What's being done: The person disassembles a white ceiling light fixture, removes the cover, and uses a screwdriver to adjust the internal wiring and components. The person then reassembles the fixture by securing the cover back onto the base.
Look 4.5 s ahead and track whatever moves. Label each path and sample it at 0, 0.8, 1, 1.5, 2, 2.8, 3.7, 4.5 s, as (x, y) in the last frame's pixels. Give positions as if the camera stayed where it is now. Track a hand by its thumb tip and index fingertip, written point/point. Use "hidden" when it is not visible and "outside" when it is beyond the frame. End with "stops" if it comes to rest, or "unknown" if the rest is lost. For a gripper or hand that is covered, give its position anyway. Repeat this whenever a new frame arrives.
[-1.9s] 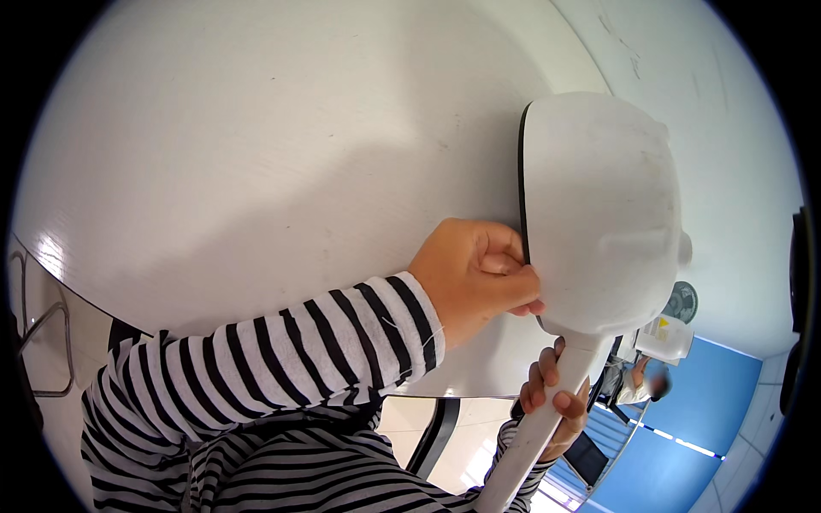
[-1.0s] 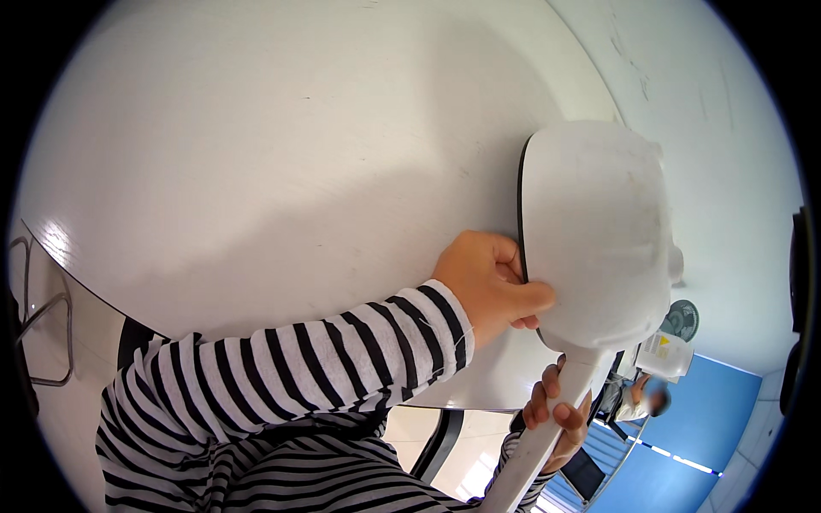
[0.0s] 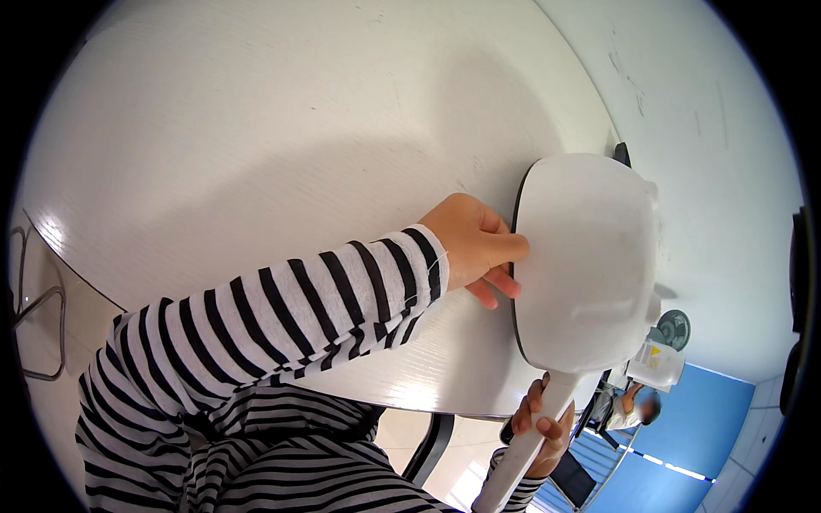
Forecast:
white plastic shell with handle: (585, 265) (583, 278) (583, 276) (626, 304) (632, 315) (582, 300) (568, 290) (567, 274)
steel bowl base with wiring: (514, 276) (513, 260) (515, 258) (569, 289) (567, 292) (492, 293) (477, 288) (483, 271)
left hand: (524, 249)/(515, 268) (532, 286)/(511, 296) (533, 284)/(513, 296) (546, 223)/(545, 233) (583, 219)/(581, 247) (521, 207)/(504, 235) (501, 206)/(488, 226) (505, 203)/(485, 228)
right hand: (542, 419)/(546, 380) (526, 398)/(546, 373) (526, 398)/(548, 372) (534, 408)/(555, 385) (545, 398)/(569, 373) (521, 405)/(547, 377) (518, 409)/(548, 374) (532, 372)/(559, 346)

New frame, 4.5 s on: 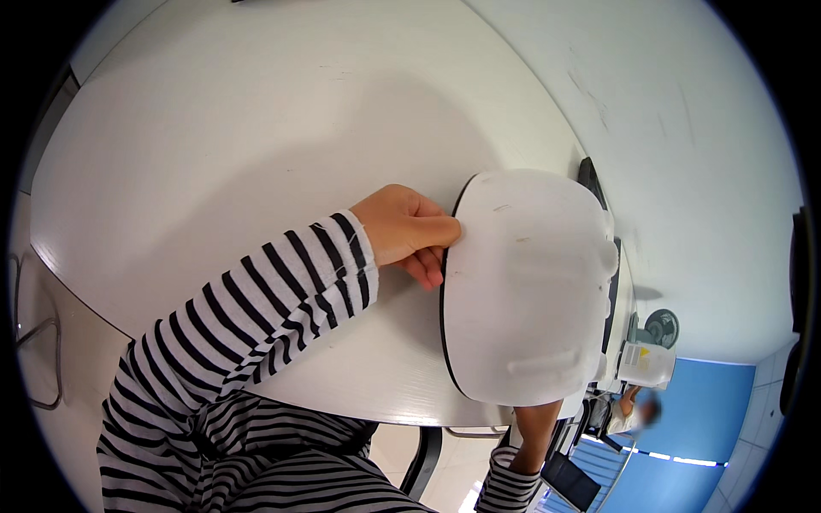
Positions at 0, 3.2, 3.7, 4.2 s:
white plastic shell with handle: (529, 289) hidden hidden (610, 243)
steel bowl base with wiring: (443, 292) (498, 288) (478, 276) (449, 255)
left hand: (458, 233)/(442, 256) (444, 239)/(432, 262) (426, 222)/(415, 214) (387, 175)/(379, 154)

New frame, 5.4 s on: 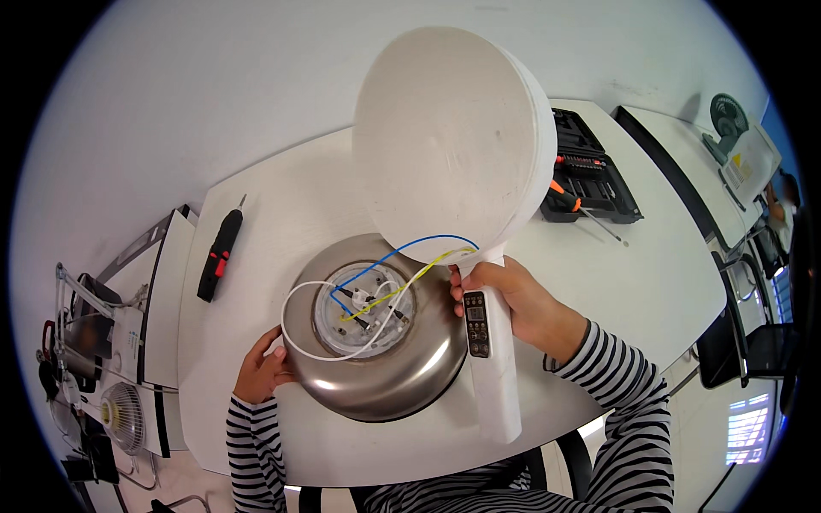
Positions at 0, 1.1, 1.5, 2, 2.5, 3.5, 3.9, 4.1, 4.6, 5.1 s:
white plastic shell with handle: (454, 154) (442, 154) (488, 164) (505, 195) (519, 208) (437, 181) (417, 113) (345, 112) (269, 129) (228, 179)
steel bowl base with wiring: (376, 328) (370, 334) (373, 329) (365, 310) (332, 320) (332, 320) (332, 320) (332, 320) (360, 317) (380, 308)
left hand: (277, 346)/(281, 325) (291, 416)/(288, 386) (431, 433)/(433, 408) (382, 398)/(390, 372) (455, 455)/(434, 395) (347, 426)/(319, 364) (435, 415)/(399, 333) (483, 386)/(430, 305) (334, 360)/(294, 307) (208, 292)/(194, 270)
right hand: (467, 279)/(454, 270) (485, 298)/(458, 285) (494, 307)/(466, 298) (478, 342)/(454, 330) (461, 366)/(441, 349) (512, 325)/(495, 321) (427, 395)/(413, 301) (421, 336)/(416, 276) (488, 252)/(454, 181) (458, 226)/(412, 171)

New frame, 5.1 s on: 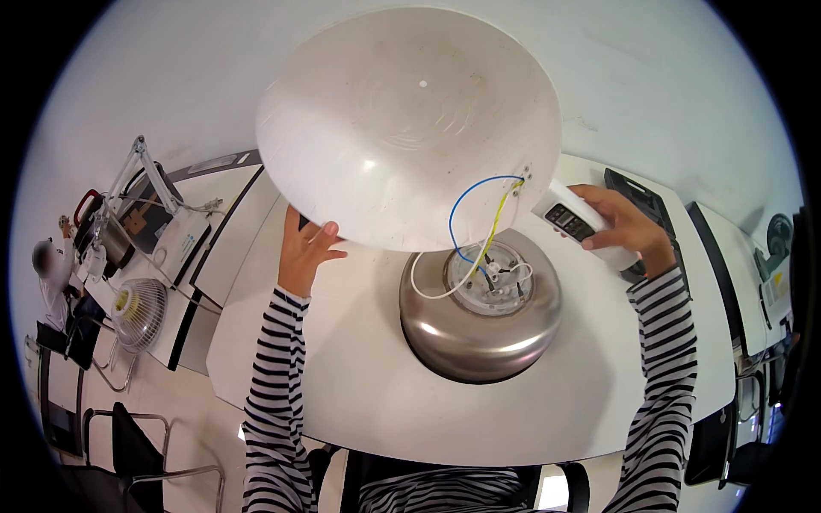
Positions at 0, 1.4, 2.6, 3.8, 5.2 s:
white plastic shell with handle: (410, 131) (364, 173) (350, 189) (591, 113) (461, 146)
steel bowl base with wiring: (480, 305) (480, 305) (501, 296) (510, 303) (510, 303)
orange and black screwdriver: (646, 258) (646, 258) (646, 258) (646, 258) (696, 319)
left hand: (333, 222)/(314, 198) (336, 276)/(327, 253) (335, 289)/(308, 266) (438, 216)/(418, 174) (369, 290)/(344, 268)
right hand: (583, 251)/(558, 196) (470, 349)/(456, 324) (442, 361)/(435, 346) (464, 163)/(459, 185) (735, 337)/(745, 267)

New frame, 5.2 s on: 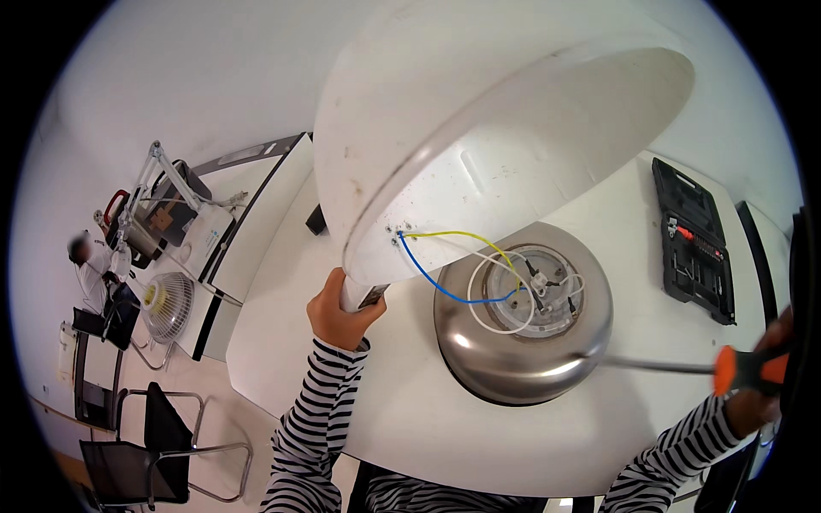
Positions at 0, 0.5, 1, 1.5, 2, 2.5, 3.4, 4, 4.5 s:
white plastic shell with handle: (481, 135) (492, 156) (457, 156) (476, 161) (507, 159) (518, 158) (501, 155) (503, 153) (519, 158)
orange and black screwdriver: (731, 371) (588, 253) (570, 257) (576, 254) (588, 257) (582, 260) (649, 215) (638, 222) (587, 194)

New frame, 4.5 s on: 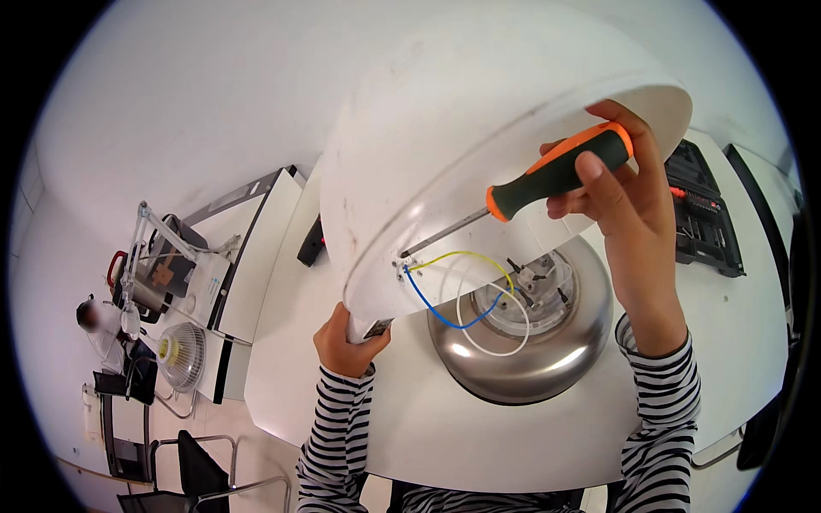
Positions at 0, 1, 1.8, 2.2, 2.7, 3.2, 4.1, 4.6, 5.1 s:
white plastic shell with handle: (488, 154) (483, 163) (481, 164) (487, 166) (484, 166) (490, 165) (523, 181) (492, 144) (495, 146)
orange and black screwdriver: (526, 191) (519, 193) (521, 200) (523, 200) (526, 200) (561, 193) (525, 204) (503, 210) (493, 214)
left hand: (385, 323)/(358, 297) (386, 326)/(358, 292) (385, 326)/(357, 295) (385, 325)/(358, 297) (386, 325)/(359, 299) (384, 325)/(357, 301) (386, 329)/(364, 314) (417, 312)/(384, 279) (424, 287)/(382, 252)
right hand: (592, 156)/(584, 111) (594, 152)/(572, 111) (587, 171)/(585, 105) (596, 177)/(586, 113) (585, 167)/(585, 117) (603, 152)/(589, 127) (530, 208)/(510, 167) (539, 198)/(525, 189) (519, 192)/(519, 178)

